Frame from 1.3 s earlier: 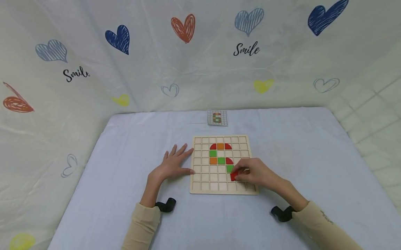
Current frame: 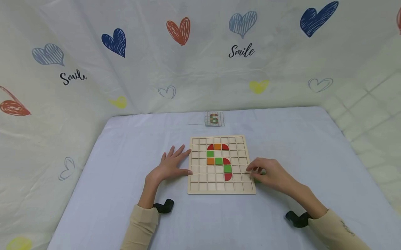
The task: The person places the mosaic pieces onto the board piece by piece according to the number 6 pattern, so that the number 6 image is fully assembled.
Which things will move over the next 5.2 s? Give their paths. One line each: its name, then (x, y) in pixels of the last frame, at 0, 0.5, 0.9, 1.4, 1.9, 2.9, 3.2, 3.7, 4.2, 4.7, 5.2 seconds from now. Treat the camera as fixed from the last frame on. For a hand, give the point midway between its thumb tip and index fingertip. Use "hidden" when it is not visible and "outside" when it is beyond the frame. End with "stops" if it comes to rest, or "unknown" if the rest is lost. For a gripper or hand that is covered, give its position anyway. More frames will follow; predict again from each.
green square mosaic piece: (258, 179) (258, 179) (258, 178) (257, 175) (251, 174) (233, 174) (227, 175) (222, 176) stops
right hand: (255, 174) (263, 180) (262, 181) (260, 178) (253, 177) (236, 177) (230, 178) (225, 179) (225, 180) (228, 179) (243, 177)

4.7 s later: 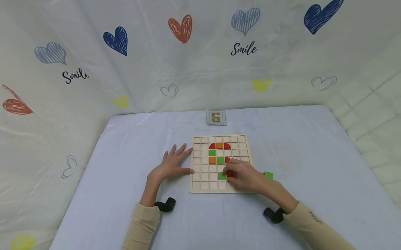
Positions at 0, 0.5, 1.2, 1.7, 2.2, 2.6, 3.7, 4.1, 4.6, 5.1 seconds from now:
red quarter-circle mosaic piece: (263, 174) (263, 174) (263, 174) (261, 176) (261, 176) (261, 176) (252, 169) (244, 170) (232, 170) (222, 171)
right hand: (230, 178) (245, 176) (264, 176) (267, 178) (267, 179) (266, 178) (257, 172) (249, 171) (237, 170) (227, 170)

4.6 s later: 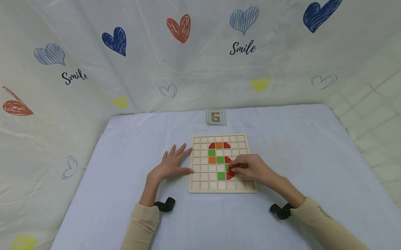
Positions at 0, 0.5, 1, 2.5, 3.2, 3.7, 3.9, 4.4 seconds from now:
red quarter-circle mosaic piece: (232, 169) (222, 170) (215, 173) (213, 176) stops
right hand: (236, 170) (227, 170) (220, 172) (222, 174) (241, 172) (256, 173) (262, 174) (272, 177)

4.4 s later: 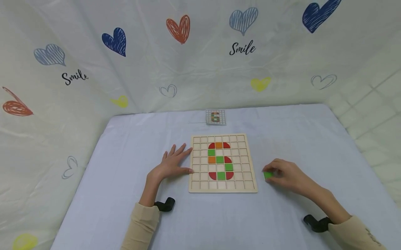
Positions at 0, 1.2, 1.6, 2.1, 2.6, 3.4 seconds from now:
green square mosaic piece: (268, 175) (263, 174) (254, 171) (242, 167) (229, 166) (216, 167)
right hand: (271, 177) (268, 177) (260, 173) (248, 168) (237, 167) (223, 169)

